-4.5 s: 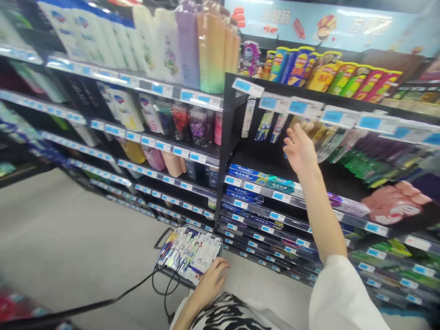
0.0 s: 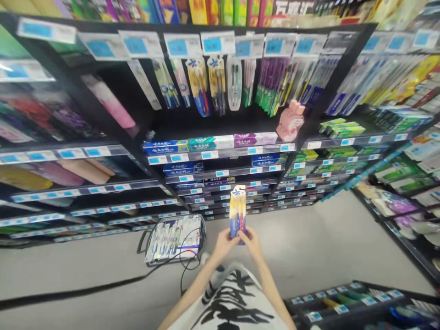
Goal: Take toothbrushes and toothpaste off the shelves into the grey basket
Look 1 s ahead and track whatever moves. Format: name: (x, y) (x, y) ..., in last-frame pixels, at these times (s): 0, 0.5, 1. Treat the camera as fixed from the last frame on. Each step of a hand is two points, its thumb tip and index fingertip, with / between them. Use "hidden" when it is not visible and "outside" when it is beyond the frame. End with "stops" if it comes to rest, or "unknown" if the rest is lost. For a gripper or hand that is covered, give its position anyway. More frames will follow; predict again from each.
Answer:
yellow and blue twin toothbrush pack: (238, 214) (227, 209) (202, 119)
left hand: (243, 237)/(242, 233) (229, 232)/(228, 231) (208, 247)/(213, 244)
right hand: (240, 232)/(238, 229) (230, 219)/(228, 220) (206, 131)/(210, 130)

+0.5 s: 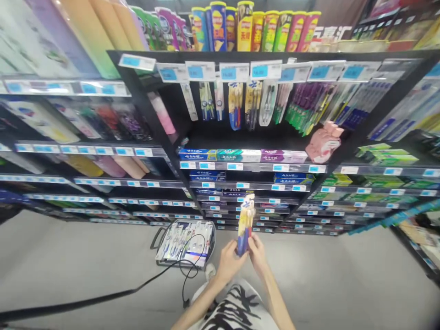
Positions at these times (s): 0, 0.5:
yellow and blue twin toothbrush pack: (245, 225) (237, 135)
left hand: (245, 251)/(243, 249) (221, 262)/(227, 260)
right hand: (249, 236)/(245, 236) (239, 146)/(242, 145)

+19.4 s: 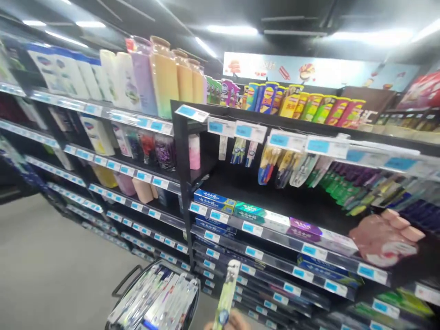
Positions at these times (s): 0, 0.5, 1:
slim pale green toothbrush pack: (195, 310) (253, 324) (243, 299)

